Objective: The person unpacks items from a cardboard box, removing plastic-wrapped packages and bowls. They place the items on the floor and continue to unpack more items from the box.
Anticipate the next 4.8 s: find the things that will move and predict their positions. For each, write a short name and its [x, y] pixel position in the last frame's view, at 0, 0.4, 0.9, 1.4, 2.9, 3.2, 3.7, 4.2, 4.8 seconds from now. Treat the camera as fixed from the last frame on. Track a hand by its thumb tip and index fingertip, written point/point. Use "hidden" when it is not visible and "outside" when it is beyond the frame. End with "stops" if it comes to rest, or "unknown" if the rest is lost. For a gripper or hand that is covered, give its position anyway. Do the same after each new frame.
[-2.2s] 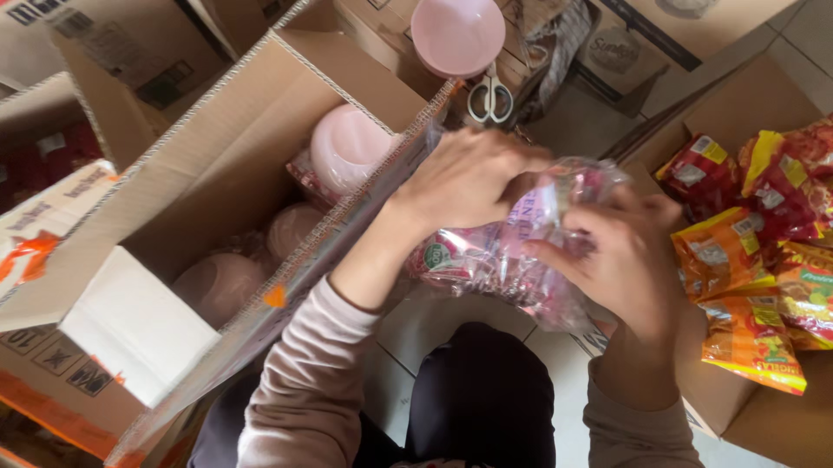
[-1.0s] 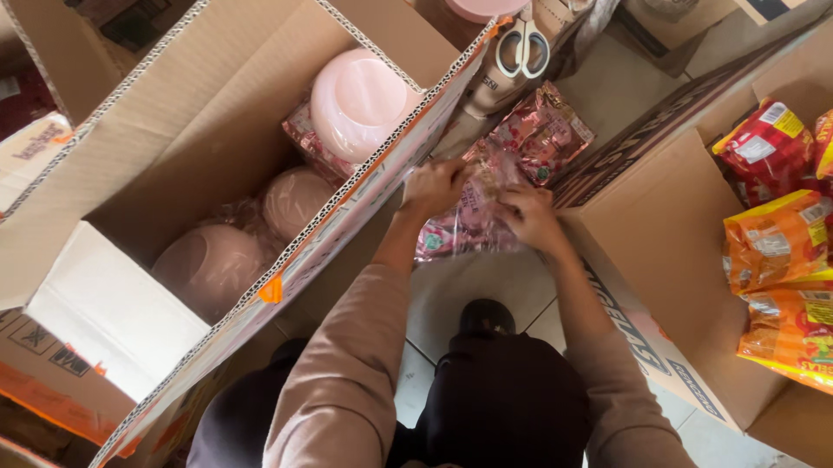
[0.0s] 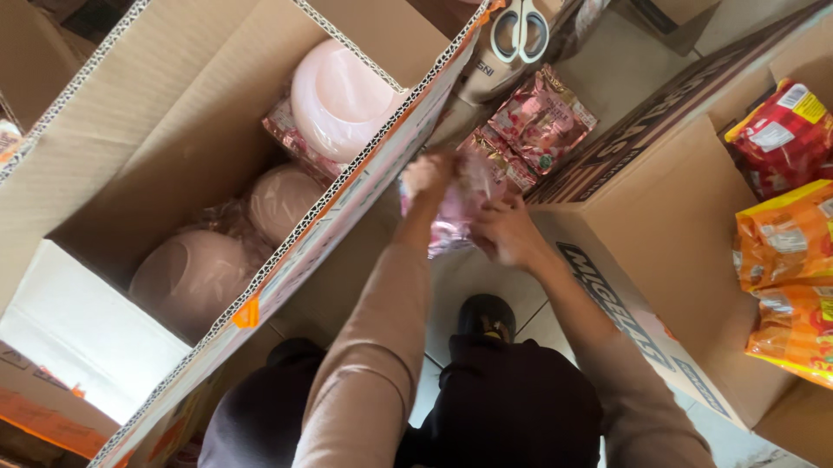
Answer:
clear plastic bag: [458, 202] [463, 202] [455, 204] [471, 201] [475, 200] [466, 197] [467, 195] [460, 195] [461, 207]
strip of pink floral sachets: [449, 211] [436, 214] [434, 217] [455, 212] [467, 203] [458, 201] [459, 200] [458, 207] [458, 212]
pink plastic bowl: hidden [464, 204] [458, 199] [458, 191] [573, 16] outside outside stops
left hand: [448, 158]/[437, 164] [453, 156]/[447, 136] [465, 212]/[434, 155] [443, 199]/[434, 179] [455, 188]/[449, 171] [447, 180]/[441, 163] [449, 181]/[442, 162] [433, 171]/[415, 172] [395, 206]/[408, 217]
right hand: [479, 243]/[479, 240] [518, 205]/[511, 207] [509, 187]/[502, 198] [517, 186]/[559, 161] [661, 2]/outside outside [505, 163]/[494, 165] [471, 193]/[476, 177] [456, 218]/[456, 179]

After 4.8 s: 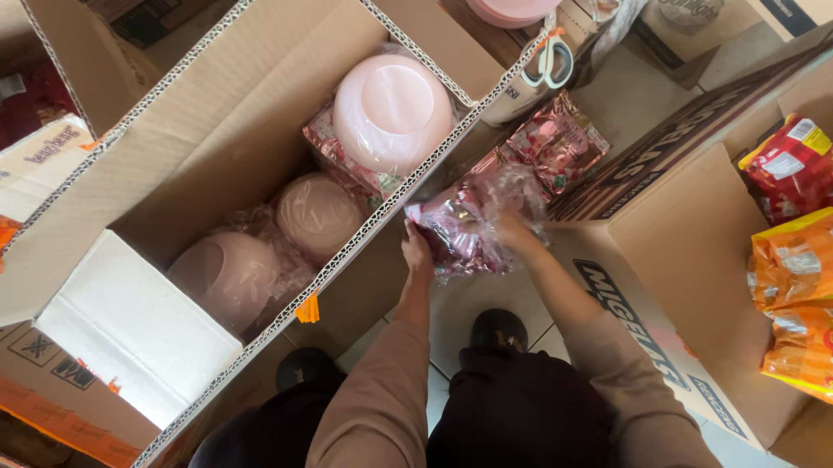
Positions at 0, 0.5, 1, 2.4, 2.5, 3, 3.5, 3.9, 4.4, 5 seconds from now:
clear plastic bag: [475, 224] [516, 213] [426, 229] [418, 266] stops
strip of pink floral sachets: [466, 231] [497, 220] [560, 198] [499, 195] stops
clear plastic bag: [388, 120] [388, 120] [388, 120] [388, 120] [388, 120] [388, 120] [399, 134] [406, 126] [392, 111] [377, 230]
strip of pink floral sachets: [338, 153] [338, 153] [338, 153] [338, 153] [338, 153] [355, 174] [367, 189] [383, 185] [362, 147] [351, 294]
pink plastic bowl: [393, 112] [393, 112] [393, 112] [393, 112] [393, 112] [393, 112] [404, 123] [410, 116] [401, 99] [391, 219]
open pink Gentle Gen cardboard box: [271, 208] [271, 208] [271, 208] [271, 208] [271, 208] [271, 208] [285, 230] [272, 230] [275, 222] [280, 275]
left hand: [409, 220]/[419, 231] [428, 200]/[433, 206] [382, 237]/[390, 247] [504, 211]/[484, 196] [574, 222]/[562, 197] [385, 231]/[378, 200] [361, 125]/[322, 109] [396, 104]/[319, 130] [331, 87]/[340, 128] [362, 209]/[315, 255]
right hand: [470, 234]/[472, 196] [512, 215]/[525, 178] [604, 193]/[602, 159] [541, 132]/[538, 90] [571, 110]/[571, 51] [410, 202]/[361, 147] [388, 267]/[402, 255] [374, 266]/[392, 262] [367, 279]/[406, 260] [375, 312]/[388, 305]

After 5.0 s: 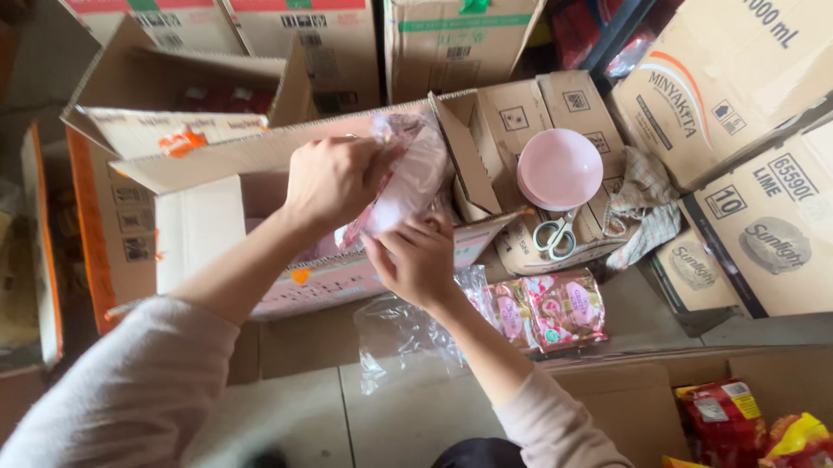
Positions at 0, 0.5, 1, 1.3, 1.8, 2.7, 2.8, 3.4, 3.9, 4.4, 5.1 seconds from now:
clear plastic bag: [401, 175] [370, 265] [375, 335] [392, 360] [368, 366] [386, 388] [384, 395] [348, 390] [348, 394] [347, 375] [369, 361]
strip of pink floral sachets: [371, 195] [304, 263] [316, 322] [336, 348] [354, 350] [381, 392] [381, 400] [346, 392] [327, 401] [341, 387] [364, 379]
pink plastic bowl: [410, 179] [390, 261] [379, 347] [394, 367] [370, 385] hidden hidden hidden hidden hidden hidden
open pink Gentle Gen cardboard box: [325, 214] [271, 289] stops
left hand: [402, 146]/[365, 169] [193, 229]/[231, 260] [286, 293]/[287, 302] [330, 300]/[327, 303] [329, 329]/[332, 317] [412, 374]/[413, 349] [403, 366]/[409, 357] [346, 340]/[350, 335] [322, 351]/[327, 348] [314, 358]/[315, 350] [351, 345]/[346, 326]
right hand: [371, 239]/[379, 246] [449, 251]/[455, 185] [447, 332]/[417, 288] [464, 337]/[441, 310] [391, 386]/[391, 358] [396, 441]/[410, 426] [390, 445]/[406, 429] [366, 429]/[370, 429] [404, 397]/[395, 392] [387, 375]/[382, 363] [394, 338]/[410, 316]

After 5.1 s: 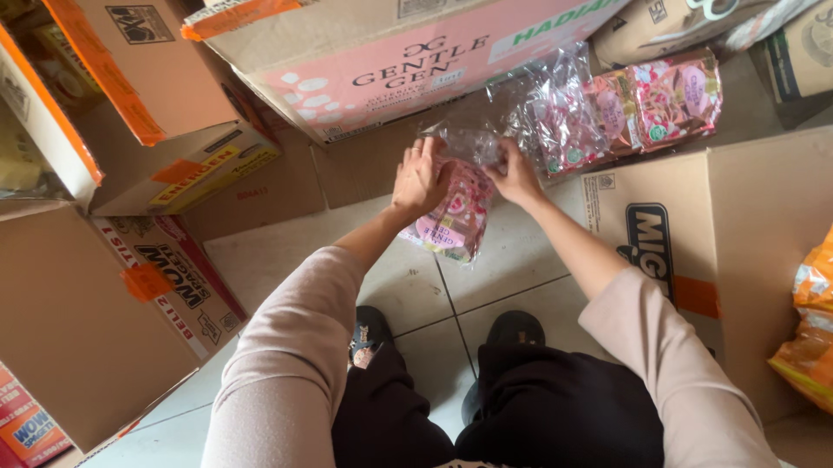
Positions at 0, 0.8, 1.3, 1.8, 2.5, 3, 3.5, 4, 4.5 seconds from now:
clear plastic bag: [456, 192] [454, 207] [444, 214] [446, 212] [456, 201] [444, 213] [431, 200] [377, 194] [379, 197]
strip of pink floral sachets: [452, 211] [429, 221] [433, 219] [430, 222] [448, 204] [432, 216] [460, 204] [536, 180] [644, 106]
pink plastic bowl: hidden [445, 207] [451, 209] [445, 204] hidden hidden [437, 198] [406, 180] [386, 187]
left hand: [450, 167]/[441, 147] [445, 217]/[441, 234] [447, 221]/[449, 238] [378, 211]/[375, 217] [398, 188]/[411, 205] [377, 194]/[398, 198] [350, 177]/[353, 192] [313, 176]/[316, 191] [299, 184]/[300, 195]
right hand: [482, 167]/[499, 141] [523, 174]/[529, 174] [468, 198]/[459, 188] [461, 215]/[454, 184] [476, 189]/[500, 168] [454, 205]/[454, 202] [501, 197]/[497, 193] [606, 170]/[609, 169] [786, 69]/[792, 51]

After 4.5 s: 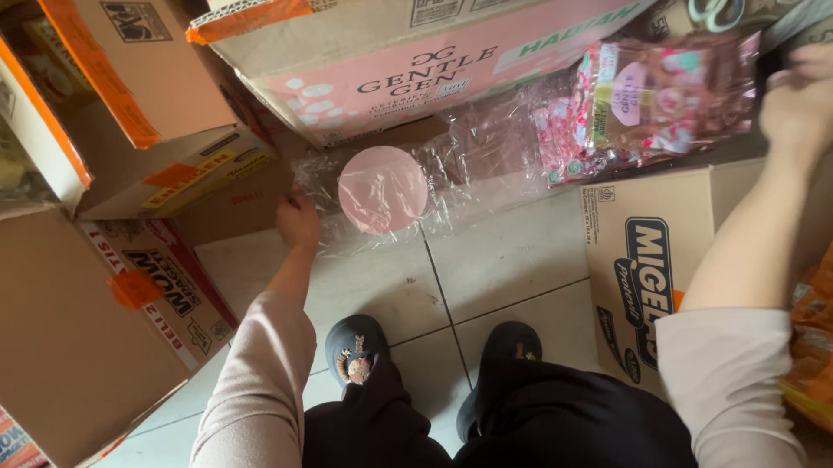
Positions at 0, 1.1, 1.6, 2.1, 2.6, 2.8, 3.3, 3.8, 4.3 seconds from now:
clear plastic bag: [377, 198] [386, 193] [399, 200] [407, 206] [415, 181] [429, 170] [485, 165] [512, 155] [477, 200]
pink plastic bowl: [383, 190] [383, 190] [405, 196] [422, 207] [436, 177] [450, 164] [534, 158] [622, 126] outside
left hand: [297, 184]/[297, 195] [339, 177]/[282, 197] [354, 207]/[357, 202] [363, 190]/[371, 195] [369, 171]/[390, 151] [381, 160]/[402, 141] [426, 147]/[434, 158] [454, 146]/[470, 143] [443, 185]/[387, 169]
right hand: [787, 76]/[792, 58] [541, 152]/[555, 139] [477, 185]/[466, 179] [446, 199]/[450, 162] [499, 202]/[486, 195] [520, 213]/[519, 209] [598, 186]/[592, 185] [714, 137]/[688, 128] outside

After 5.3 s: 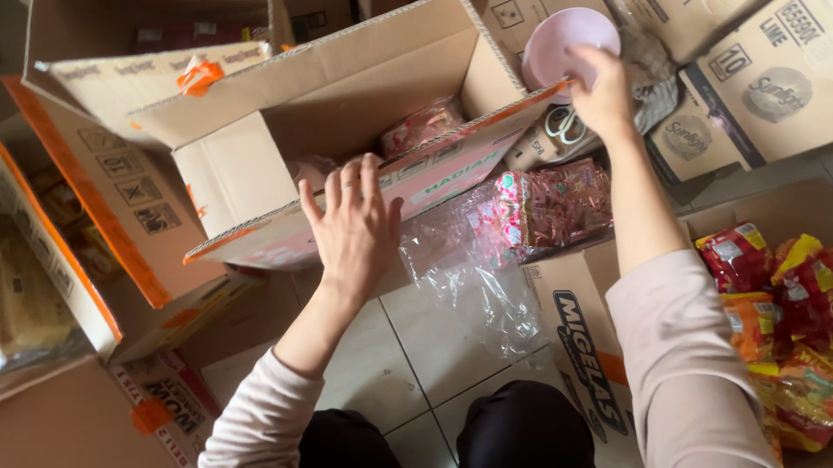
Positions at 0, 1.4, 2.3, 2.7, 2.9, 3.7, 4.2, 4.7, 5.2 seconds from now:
plastic-wrapped pink bowl with sachets: [310, 173] [359, 203] [334, 194] [343, 172] [358, 217] [408, 368] [389, 332] [379, 328] [377, 334]
open pink Gentle Gen cardboard box: [351, 146] [346, 162] [338, 168] [291, 214] stops
left hand: [398, 200]/[370, 150] [396, 258]/[398, 241] [407, 267]/[403, 248] [407, 269]/[387, 245] [427, 284]/[352, 248] [396, 296]/[380, 322] [388, 272]/[383, 282] [371, 270]/[371, 272] [368, 271]/[360, 271]
right hand: [572, 76]/[567, 50] [313, 180]/[324, 169] [325, 161]/[337, 127] [405, 138]/[447, 120] [453, 174]/[517, 168] [461, 342]/[448, 333] [427, 360]/[434, 347] [388, 352]/[392, 345] [393, 358]/[397, 352]

